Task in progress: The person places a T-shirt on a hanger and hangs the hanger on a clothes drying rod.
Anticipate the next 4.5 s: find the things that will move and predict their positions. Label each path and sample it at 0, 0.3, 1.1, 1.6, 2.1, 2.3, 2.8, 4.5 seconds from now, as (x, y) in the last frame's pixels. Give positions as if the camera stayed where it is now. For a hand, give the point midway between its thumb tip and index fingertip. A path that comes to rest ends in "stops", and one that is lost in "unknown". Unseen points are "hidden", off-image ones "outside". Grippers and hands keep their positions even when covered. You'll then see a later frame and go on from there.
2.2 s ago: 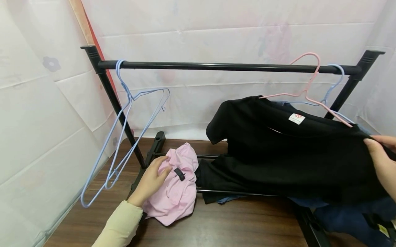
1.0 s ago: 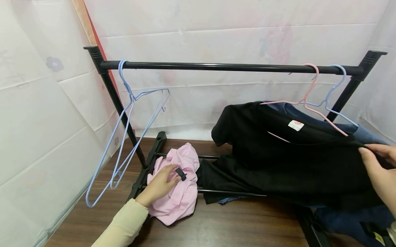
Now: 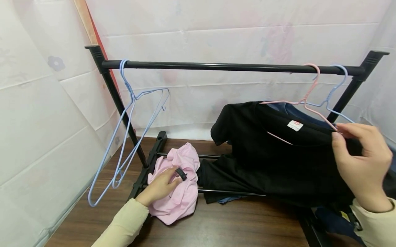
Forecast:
right hand: (335, 127) (300, 123) (223, 128) (189, 135) (159, 141) (148, 143) (125, 146) (120, 145)

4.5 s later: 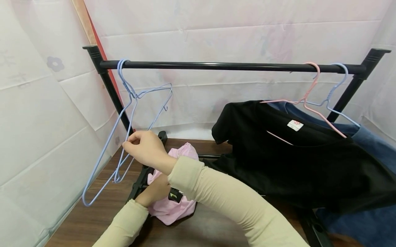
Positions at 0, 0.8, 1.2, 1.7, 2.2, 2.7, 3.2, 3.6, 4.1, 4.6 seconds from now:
light blue wire hanger: (137, 107) (148, 101) (153, 97) (163, 103) (169, 112) (179, 119) (196, 118) (210, 121) (214, 128) (215, 133)
right hand: (118, 146) (128, 140) (140, 140) (157, 148) (169, 155) (188, 163) (207, 158) (221, 154) (230, 156) (234, 158)

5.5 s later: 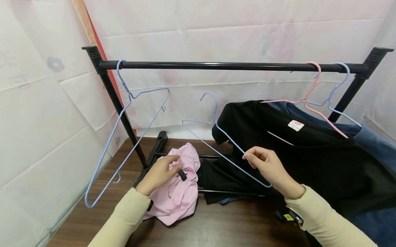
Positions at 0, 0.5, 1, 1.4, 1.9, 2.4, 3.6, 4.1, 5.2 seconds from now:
light blue wire hanger: (216, 134) (216, 135) (216, 136) (217, 137) (218, 137) (219, 138) (221, 136) (223, 136) (225, 137)
left hand: (175, 163) (180, 165) (184, 163) (185, 162) (183, 159) (185, 148) (185, 140) (188, 144) (188, 145)
right hand: (240, 158) (240, 159) (240, 160) (241, 161) (243, 161) (244, 161) (246, 160) (249, 161) (252, 163)

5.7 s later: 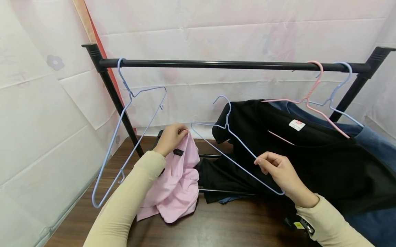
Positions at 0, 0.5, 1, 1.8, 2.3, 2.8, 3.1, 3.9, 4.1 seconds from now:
left hand: (183, 132) (182, 110) (183, 122) (178, 130) (177, 128) (177, 126) (178, 127) (182, 122) (184, 121)
right hand: (252, 163) (253, 163) (255, 161) (252, 166) (252, 167) (250, 168) (248, 167) (243, 162) (242, 161)

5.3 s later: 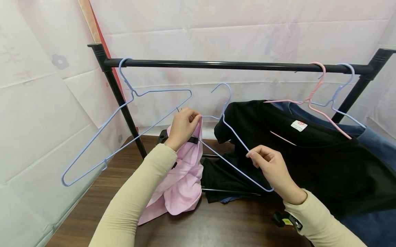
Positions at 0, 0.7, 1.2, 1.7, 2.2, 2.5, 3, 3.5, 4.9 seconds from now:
light blue wire hanger: (221, 130) (223, 125) (220, 125) (217, 127) (216, 127) (216, 127) stops
left hand: (195, 116) (201, 110) (204, 111) (207, 115) (206, 116) (205, 109) (204, 117) stops
right hand: (244, 155) (246, 148) (243, 148) (238, 149) (238, 150) (238, 150) (239, 151) (239, 149) (205, 160)

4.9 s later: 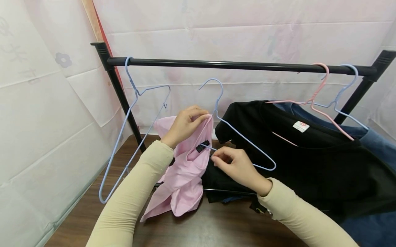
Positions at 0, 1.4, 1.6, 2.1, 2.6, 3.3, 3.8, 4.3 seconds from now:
light blue wire hanger: (215, 127) (213, 127) (210, 125) (206, 124) (203, 121) (203, 122) (200, 121) (198, 122)
pink T-shirt: (187, 167) (186, 167) (186, 166) (190, 166) (200, 167) (202, 171) (207, 169) (211, 166)
left hand: (205, 116) (201, 116) (200, 114) (196, 112) (194, 109) (194, 110) (191, 110) (189, 111)
right hand: (207, 159) (192, 177) (197, 176) (213, 165) (231, 154) (229, 163) (244, 157) (255, 153)

